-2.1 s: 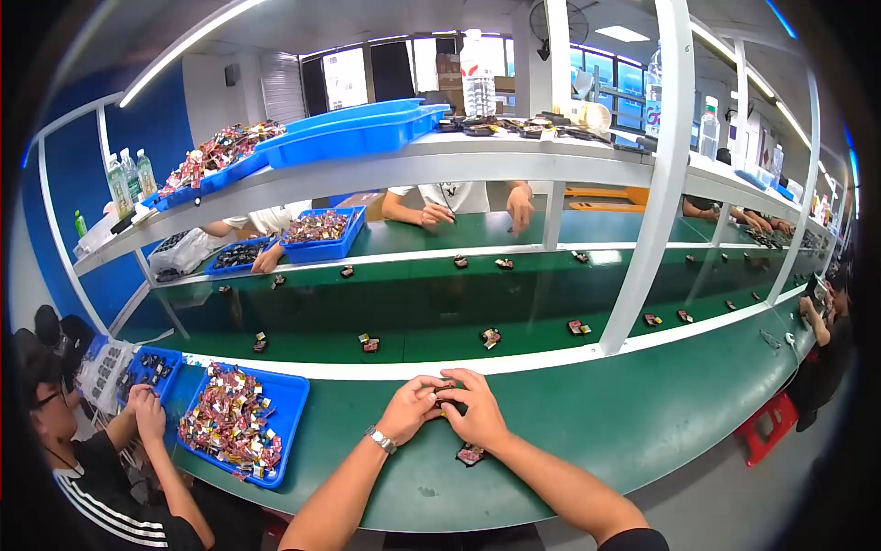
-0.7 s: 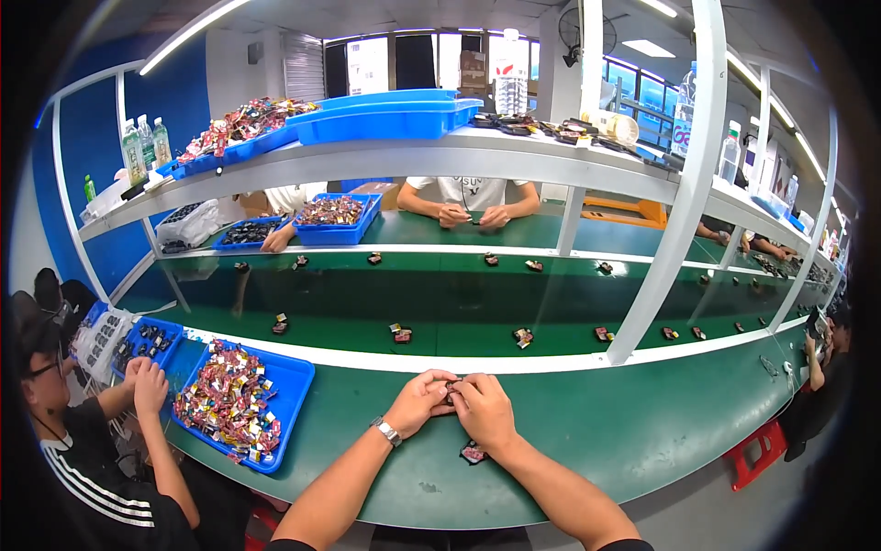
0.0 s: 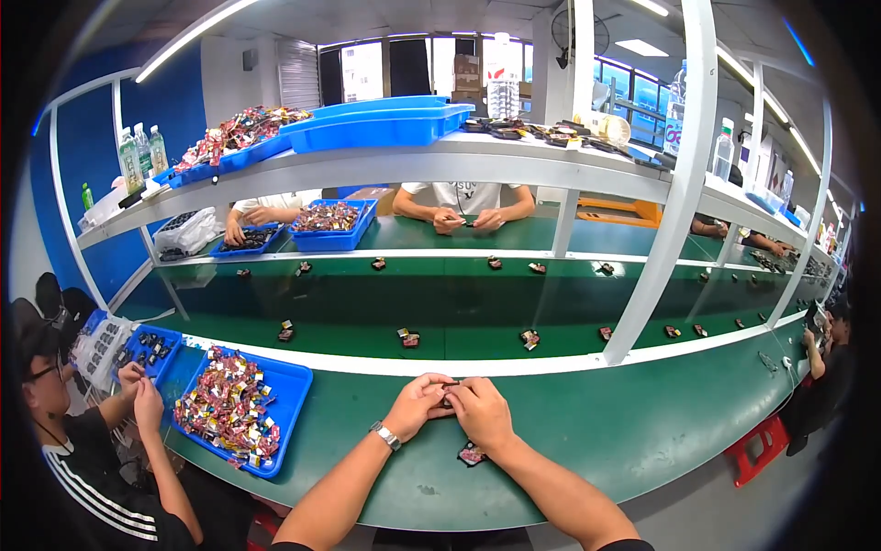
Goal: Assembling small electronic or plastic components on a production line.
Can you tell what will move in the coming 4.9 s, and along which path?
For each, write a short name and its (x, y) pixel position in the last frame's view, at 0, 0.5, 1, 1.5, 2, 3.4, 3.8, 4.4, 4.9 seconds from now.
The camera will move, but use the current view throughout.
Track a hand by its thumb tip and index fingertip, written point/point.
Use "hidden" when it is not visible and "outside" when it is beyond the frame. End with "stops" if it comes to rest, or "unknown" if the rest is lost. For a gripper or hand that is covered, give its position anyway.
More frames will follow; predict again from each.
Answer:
small black electronic module with wires: (447, 395) (458, 392) (490, 340) (574, 337) stops
small black electronic module with wires: (529, 339) (529, 339) (529, 339) (558, 335) (451, 416) (472, 404) (480, 402) (492, 393) (496, 391)
left hand: (443, 390)/(451, 381) (439, 388)/(446, 379) (443, 383)/(448, 369) (443, 387)/(450, 375) (439, 389)/(456, 399) (448, 401)/(455, 388) (445, 396)/(452, 386) (442, 393)/(446, 384) (441, 393)/(442, 383)
right hand: (452, 397)/(454, 391) (444, 401)/(450, 388) (482, 350)/(489, 342) (545, 342)/(567, 322) (463, 417)/(456, 377) (459, 407)/(458, 403) (454, 405)/(453, 399) (453, 403)/(449, 394) (450, 405)/(445, 394)

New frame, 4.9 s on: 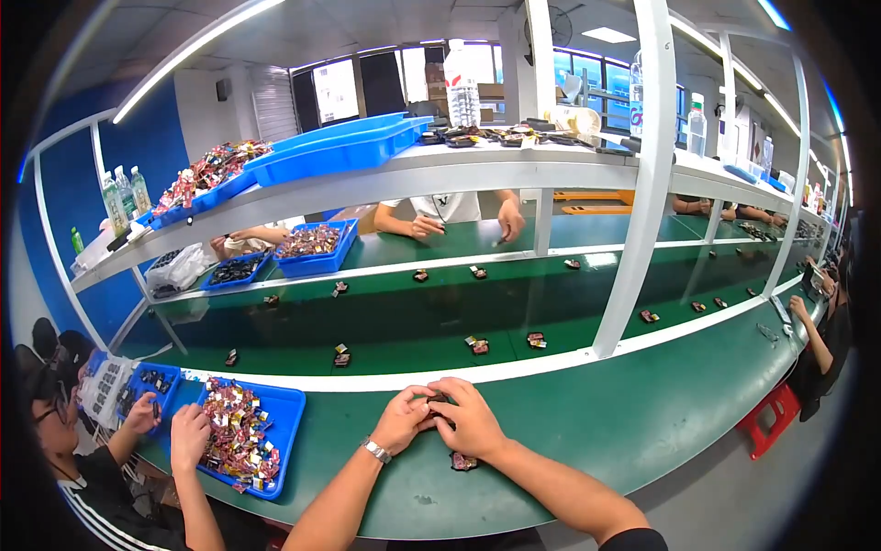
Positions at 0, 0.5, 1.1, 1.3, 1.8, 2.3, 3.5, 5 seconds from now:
small black electronic module with wires: (438, 405) (440, 404) (433, 405) (430, 407) (431, 407) (432, 407) (464, 364) (489, 345)
small black electronic module with wires: (476, 344) (476, 344) (476, 344) (476, 344) (476, 344) (476, 344) (476, 344) (507, 352)
right hand: (439, 415)/(433, 405) (441, 413)/(437, 403) (445, 409)/(442, 401) (447, 409)/(444, 401) (447, 407)/(446, 400) (442, 408)/(443, 401) (473, 355)/(477, 350) (525, 352)/(542, 338)

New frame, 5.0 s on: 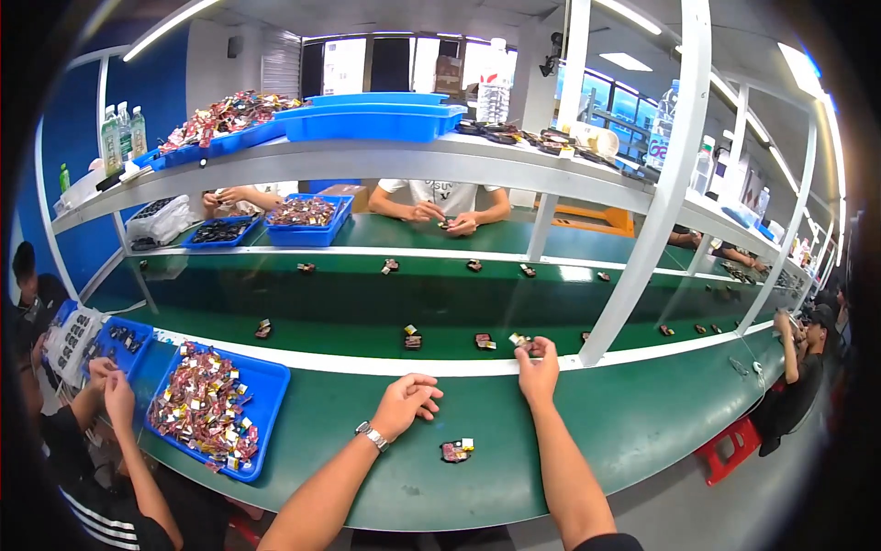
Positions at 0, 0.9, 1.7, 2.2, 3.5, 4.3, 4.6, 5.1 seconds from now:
small black electronic module with wires: (530, 347) (449, 408) (425, 392) (430, 396) (430, 397) (426, 393) stops
left hand: (427, 391)/(432, 384) (425, 394)/(432, 383) (422, 408)/(431, 385) (421, 401)/(429, 388) (415, 394)/(422, 386) stops
right hand: (518, 351)/(535, 340) (444, 413)/(436, 399) (431, 405)/(432, 399) (431, 412)/(431, 406) (424, 405)/(421, 398) (421, 407)/(416, 394) (419, 405)/(414, 392) (426, 396)/(425, 388)

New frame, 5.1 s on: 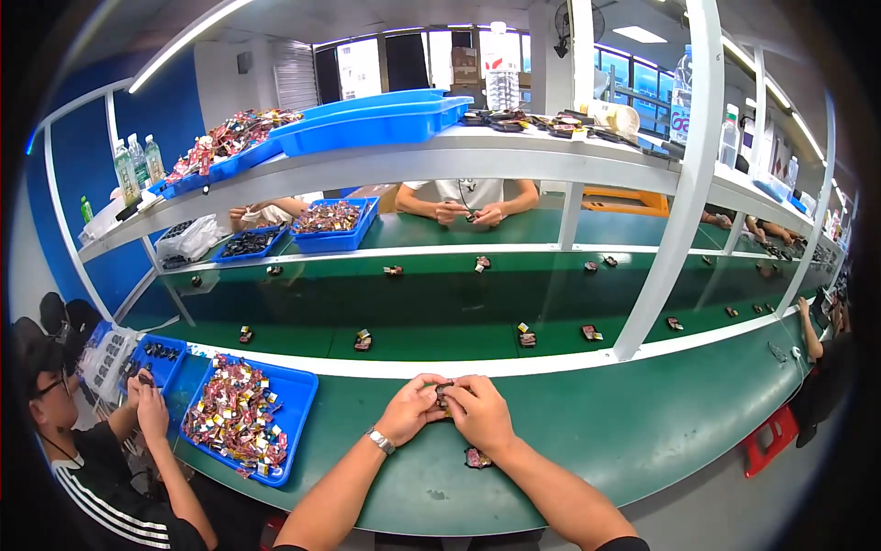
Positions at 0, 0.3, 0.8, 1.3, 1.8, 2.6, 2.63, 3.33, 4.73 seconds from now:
small black electronic module with wires: (443, 395) (437, 396) (435, 399) (432, 401) (446, 402) (506, 346) (505, 348) (559, 341) (559, 341)
small black electronic module with wires: (526, 335) (526, 335) (526, 335) (526, 335) (526, 335) (526, 335) (526, 335) (524, 386) (407, 402)
left hand: (435, 394)/(444, 383) (437, 394)/(445, 382) (439, 394)/(448, 384) (440, 394)/(448, 385) (442, 394)/(446, 387) (440, 394)/(443, 378) (441, 395)/(445, 381) (427, 377)/(439, 379) (442, 406)/(450, 388)
right hand: (451, 399)/(449, 391) (450, 401)/(450, 394) (451, 401)/(450, 394) (450, 398)/(450, 393) (454, 396)/(453, 385) (501, 347)/(505, 340) (506, 344)/(512, 338) (501, 378)/(513, 348) (455, 413)/(451, 405)

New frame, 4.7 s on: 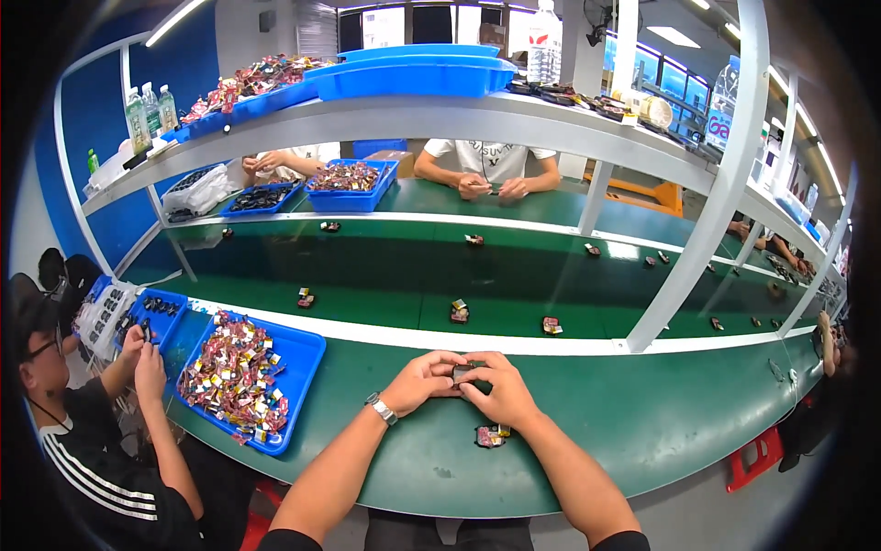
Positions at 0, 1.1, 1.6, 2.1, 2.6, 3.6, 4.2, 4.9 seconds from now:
small black electronic module with wires: (463, 376) (475, 376) (477, 375) (478, 372) (482, 370) (472, 375) (484, 375) (532, 327)
small black electronic module with wires: (458, 311) (458, 311) (458, 311) (458, 311) (458, 311) (458, 311) (458, 311) (517, 336)
right hand: (466, 388)/(463, 380) (460, 383)/(458, 375) (460, 382)/(458, 371) (459, 382)/(455, 370) (458, 384)/(456, 371) (464, 375)/(464, 369) (463, 373)/(466, 366) (513, 318)/(535, 302)

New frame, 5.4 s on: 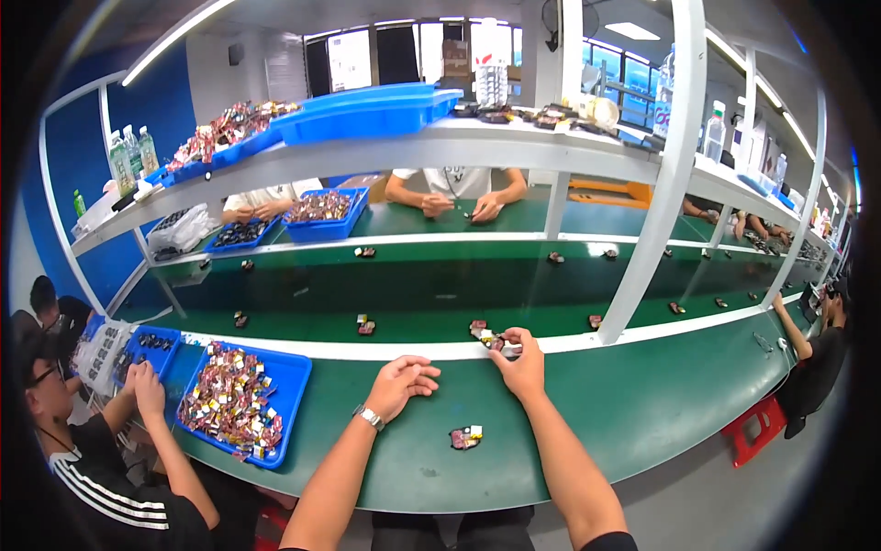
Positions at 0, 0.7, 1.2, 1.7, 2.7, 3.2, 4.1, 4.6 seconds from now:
small black electronic module with wires: (505, 346) (434, 370) stops
left hand: (418, 364)/(428, 361) (426, 370)/(438, 360) (428, 373)/(437, 361) (429, 373)/(437, 361) (429, 380)/(437, 361) (431, 380)/(438, 365) (422, 372)/(430, 361) (423, 364)/(428, 354)
right hand: (492, 351)/(506, 333) (441, 381)/(438, 363) (443, 375)/(442, 363) (440, 376)/(441, 371) (442, 383)/(441, 379) (440, 388)/(439, 384) (434, 384)/(430, 374) (435, 378)/(429, 366)

